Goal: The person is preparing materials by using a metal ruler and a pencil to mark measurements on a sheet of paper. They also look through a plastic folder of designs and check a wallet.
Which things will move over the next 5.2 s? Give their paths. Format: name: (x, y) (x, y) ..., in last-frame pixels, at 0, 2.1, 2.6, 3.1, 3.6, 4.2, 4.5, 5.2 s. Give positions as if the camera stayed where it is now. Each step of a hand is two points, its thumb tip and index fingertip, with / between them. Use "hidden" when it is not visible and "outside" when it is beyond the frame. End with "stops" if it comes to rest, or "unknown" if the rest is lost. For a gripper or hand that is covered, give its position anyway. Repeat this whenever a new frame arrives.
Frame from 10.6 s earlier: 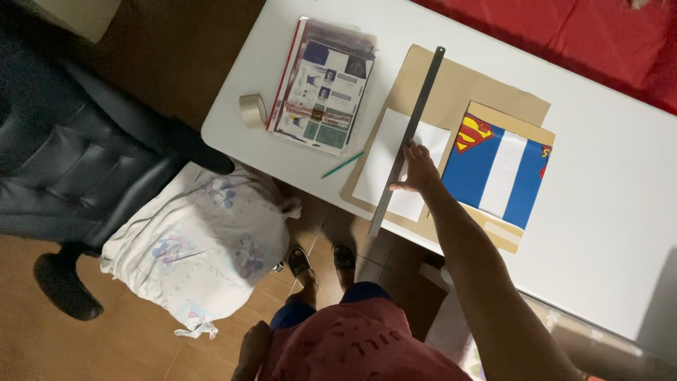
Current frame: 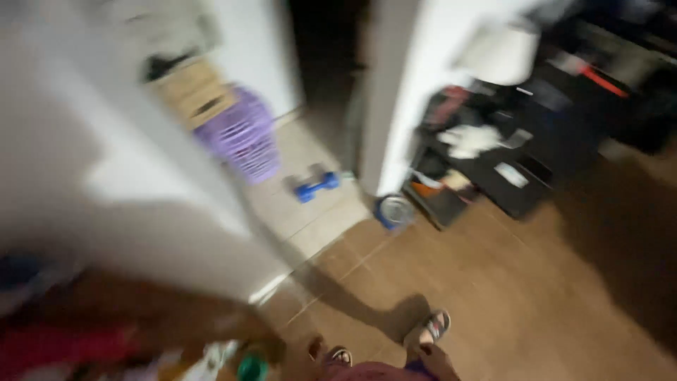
black pencil case with blue zipper: hidden hidden (586, 109) (560, 99) (569, 51) outside outside outside
left hand: (321, 340)/(321, 338) (615, 99)/(604, 104) (585, 101)/(574, 106) (557, 95)/(548, 95) (566, 46)/(560, 45) outside outside outside

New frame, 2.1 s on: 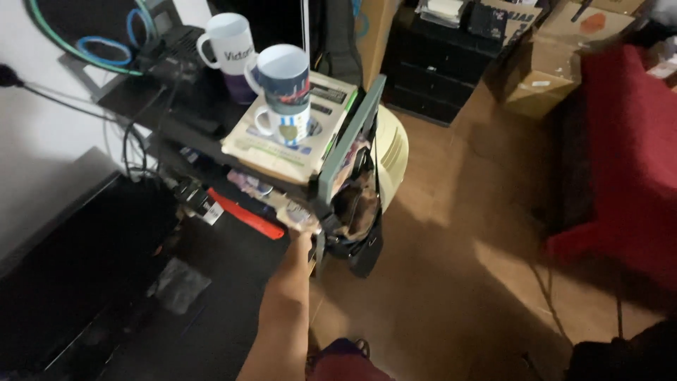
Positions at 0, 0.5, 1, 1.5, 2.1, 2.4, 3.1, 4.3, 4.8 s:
black pencil case with blue zipper: hidden (283, 243) (221, 272) (166, 240) (351, 329) outside outside outside outside
left hand: (313, 213)/(311, 215) (274, 238)/(270, 241) (211, 272)/(202, 273) (154, 239)/(147, 237) (302, 343)/(292, 324) outside outside outside outside

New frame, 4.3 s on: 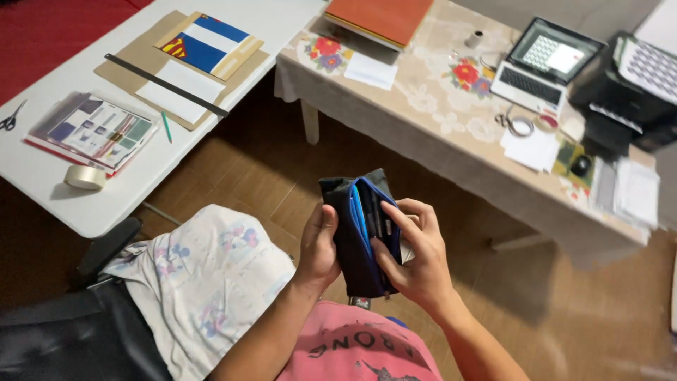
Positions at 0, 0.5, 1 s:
black pencil case with blue zipper: (362, 235) (342, 120) (282, 29)
left hand: (330, 202)/(346, 198) (313, 107)/(322, 103) (254, 19)/(255, 23)
right hand: (375, 240)/(385, 200) (352, 119)/(357, 81) (284, 32)/outside

